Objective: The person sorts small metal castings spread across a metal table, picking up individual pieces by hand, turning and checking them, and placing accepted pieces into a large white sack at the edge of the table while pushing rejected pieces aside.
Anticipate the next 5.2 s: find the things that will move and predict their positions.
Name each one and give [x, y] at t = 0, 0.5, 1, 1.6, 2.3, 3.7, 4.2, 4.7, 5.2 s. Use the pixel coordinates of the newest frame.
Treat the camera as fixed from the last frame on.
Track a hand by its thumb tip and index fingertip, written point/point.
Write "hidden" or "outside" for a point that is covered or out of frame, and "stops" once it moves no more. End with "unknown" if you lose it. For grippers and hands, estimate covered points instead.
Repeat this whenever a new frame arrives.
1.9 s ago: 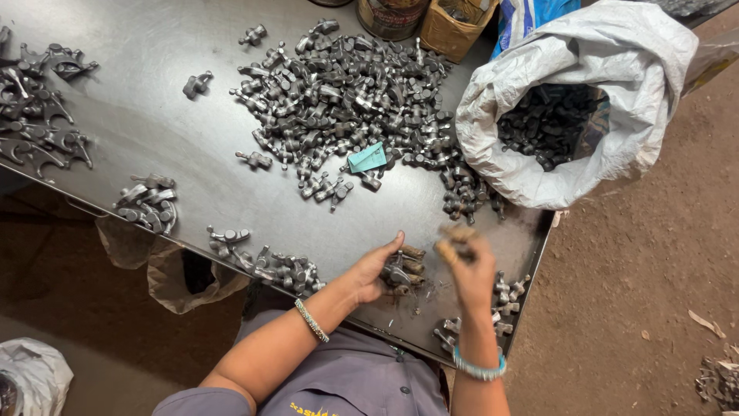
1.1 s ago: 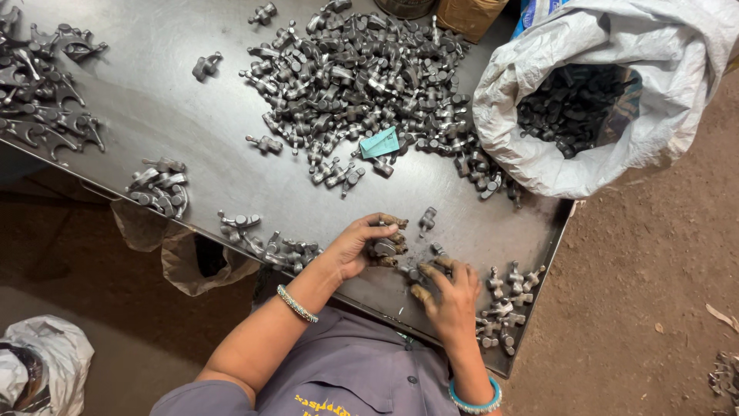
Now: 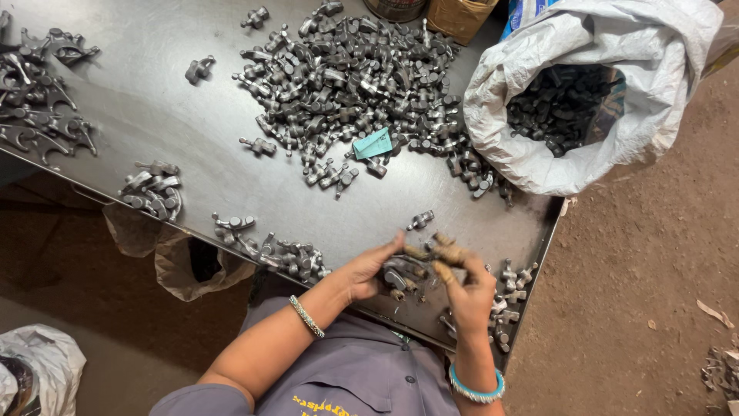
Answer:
teal paper slip: [372, 144] [372, 144] [372, 144] [372, 144] [372, 144] [372, 144] [365, 148] [608, 260] hidden
cluster of metal castings: hidden hidden hidden hidden hidden hidden [338, 169] [383, 195] [400, 216]
left hand: [403, 239]/[418, 256] [413, 265]/[414, 252] [419, 261]/[418, 270] [417, 253]/[424, 265] [408, 240]/[398, 216] [314, 178]/[300, 144] [322, 176]/[313, 143] [372, 210]/[371, 180] [269, 128]/[250, 98]
right hand: [435, 264]/[440, 251] [448, 264]/[457, 249] [447, 264]/[444, 255] [452, 262]/[435, 270] [547, 342]/[562, 358] [550, 330]/[568, 339] [383, 151]/[363, 121] [606, 265]/[624, 249] [355, 129]/[374, 78]

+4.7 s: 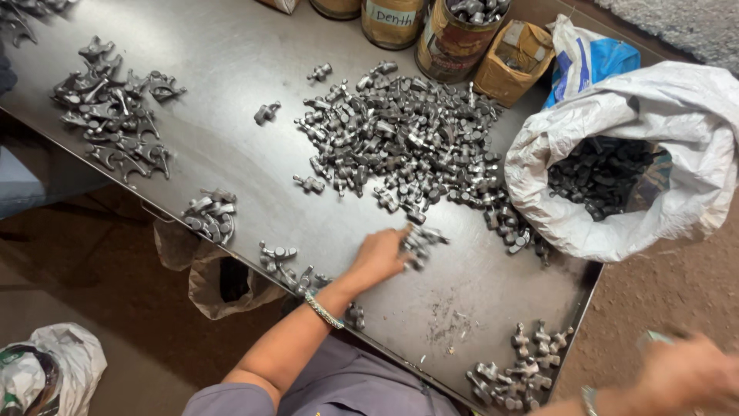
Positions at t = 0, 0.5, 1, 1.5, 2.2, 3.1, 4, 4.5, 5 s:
cluster of metal castings: [421, 243] [437, 266] [437, 266] hidden hidden hidden hidden hidden hidden
heap of metal castings: hidden [429, 174] [415, 215] [449, 272] stops
small metal rocker casting: hidden hidden hidden hidden [433, 352] [433, 352] [463, 342] [462, 342] hidden
handful of metal castings: hidden hidden hidden hidden [403, 308] [408, 324] [411, 321] [411, 322] [397, 313]
left hand: [407, 255]/[408, 225] [319, 168]/[305, 139] [388, 227]/[383, 204] [410, 277]/[414, 254] [416, 325]/[415, 306] [420, 339]/[423, 319] [429, 325]/[428, 300] [432, 327]/[430, 304] [415, 321]/[412, 298]
right hand: [656, 343]/[677, 328] [402, 176]/[425, 131] [415, 226]/[425, 185] [458, 317]/[470, 302] [454, 323]/[466, 308] [561, 415]/outside [482, 343]/[470, 337] [479, 343]/[469, 340] outside

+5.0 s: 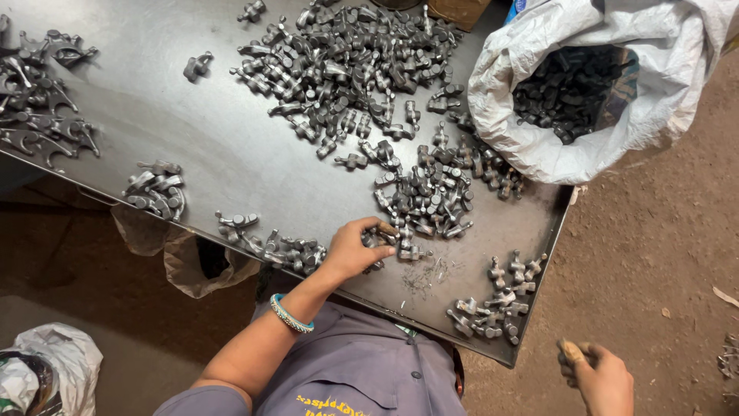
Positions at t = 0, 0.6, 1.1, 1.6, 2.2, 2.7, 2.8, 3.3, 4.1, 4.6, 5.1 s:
handful of metal castings: [373, 246] [379, 232] [388, 242] [395, 280] [396, 261] [409, 279] [409, 280] [399, 261] [395, 275] [404, 281] [398, 279]
small metal rocker casting: [410, 252] [411, 253] [429, 264] [428, 266] hidden hidden hidden hidden hidden hidden hidden
small metal rocker casting: hidden hidden hidden hidden [454, 214] [435, 257] [434, 260] hidden hidden hidden hidden
small metal rocker casting: hidden hidden hidden hidden hidden hidden hidden [473, 237] [447, 259] [436, 263] hidden
left hand: [392, 252]/[386, 229] [388, 243]/[381, 219] [410, 257]/[400, 244] [419, 248]/[424, 260] [403, 236]/[412, 237] [426, 251]/[430, 256] [423, 249]/[430, 258] [402, 228]/[413, 243] [409, 258]/[417, 254] [420, 260]/[426, 264] [410, 251]/[417, 259]
right hand: [572, 349]/[576, 347] [424, 261]/[431, 244] [450, 269]/[451, 260] [449, 265]/[442, 260] [464, 220]/[473, 213] [459, 251]/[455, 250] [459, 249]/[455, 250] [457, 242]/[485, 218] [464, 265]/[471, 249] [453, 264]/[449, 253] [411, 292]/[420, 271]

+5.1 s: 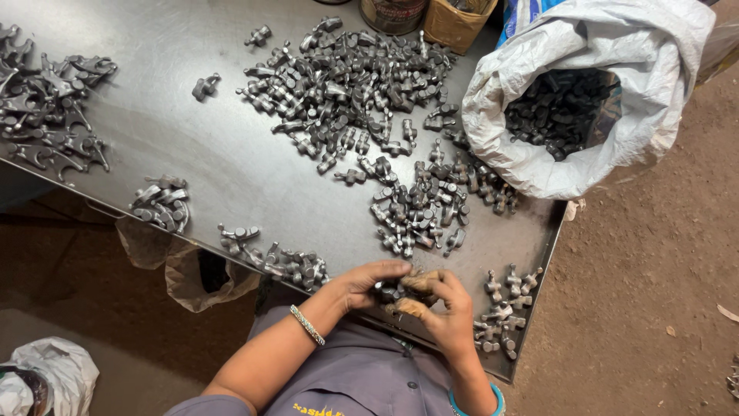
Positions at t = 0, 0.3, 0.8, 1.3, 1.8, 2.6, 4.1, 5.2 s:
handful of metal castings: [394, 291] [441, 253] hidden hidden hidden hidden hidden hidden
small metal rocker casting: hidden hidden [455, 264] [470, 283] hidden hidden hidden hidden
left hand: [405, 264]/[413, 272] [456, 226]/[465, 231] [514, 197]/[511, 160] [404, 241]/[404, 222] [410, 213]/[415, 210] [408, 260]/[407, 255] [402, 232]/[398, 206] [409, 258]/[400, 244]
right hand: [406, 305]/[415, 284] [463, 260]/[460, 231] [445, 273]/[459, 252] [478, 287]/[472, 273] [545, 349]/[561, 343] [443, 272]/[445, 255] [485, 276]/[502, 269] [438, 279]/[446, 257]

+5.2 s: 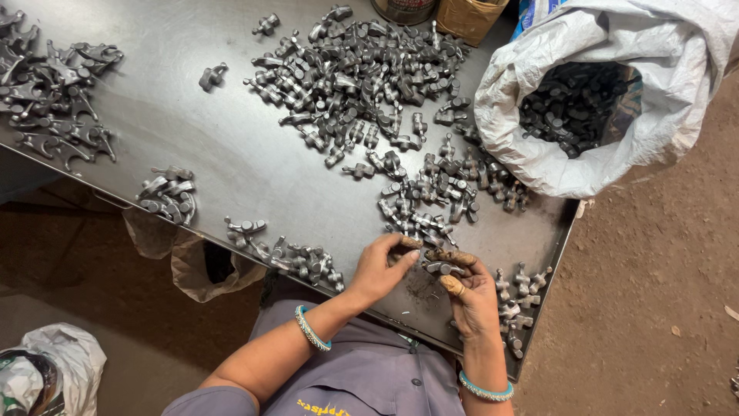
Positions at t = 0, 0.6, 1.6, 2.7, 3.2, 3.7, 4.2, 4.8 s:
handful of metal castings: hidden [390, 251] [405, 274] [393, 263] [368, 243] [390, 251] [399, 265] [389, 254]
small metal rocker casting: hidden hidden hidden [431, 221] [434, 227] [451, 258] hidden hidden
small metal rocker casting: hidden hidden hidden hidden hidden hidden [433, 240] [448, 262]
left hand: [416, 254]/[407, 240] [412, 246]/[411, 250] [407, 239]/[416, 263] [402, 234]/[412, 246] [386, 245]/[386, 236] [404, 250]/[404, 241] [408, 240]/[414, 245] [397, 231]/[402, 238]
right hand: [445, 277]/[453, 254] [453, 241]/[465, 233] [431, 279]/[434, 267] [441, 269]/[440, 251] [441, 237]/[446, 226] [468, 263]/[458, 257] [427, 252]/[433, 225] [455, 275]/[462, 261]

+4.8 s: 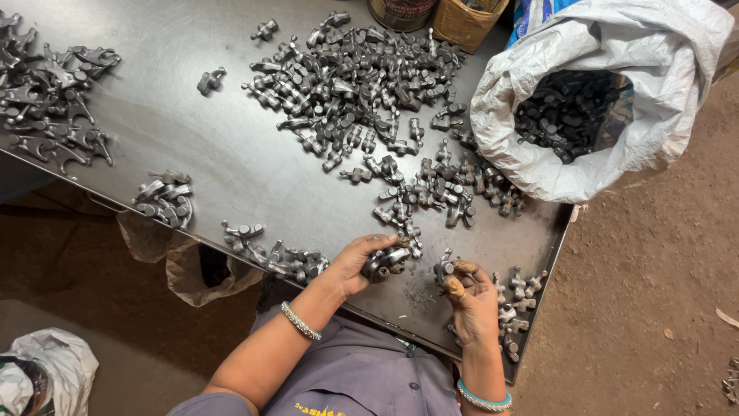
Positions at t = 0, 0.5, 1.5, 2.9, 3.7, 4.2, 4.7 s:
handful of metal castings: [386, 259] [409, 277] hidden hidden hidden hidden hidden
small metal rocker casting: [445, 267] [434, 279] hidden hidden hidden hidden hidden
handful of metal castings: hidden hidden hidden [384, 237] [404, 264] [400, 263] [402, 271]
small metal rocker casting: hidden hidden hidden [419, 252] [439, 260] [428, 271] [417, 273]
left hand: [394, 236]/[399, 243] [421, 271]/[423, 266] [391, 227]/[390, 162] [402, 228]/[405, 221] [406, 230]/[417, 246] [421, 276]/[418, 263] [408, 238]/[417, 261]
right hand: [451, 280]/[458, 266] [431, 283]/[433, 265] [407, 259]/[425, 240] [451, 262]/[462, 247] [439, 262]/[445, 250] [450, 273]/[449, 266] [433, 279]/[433, 265]

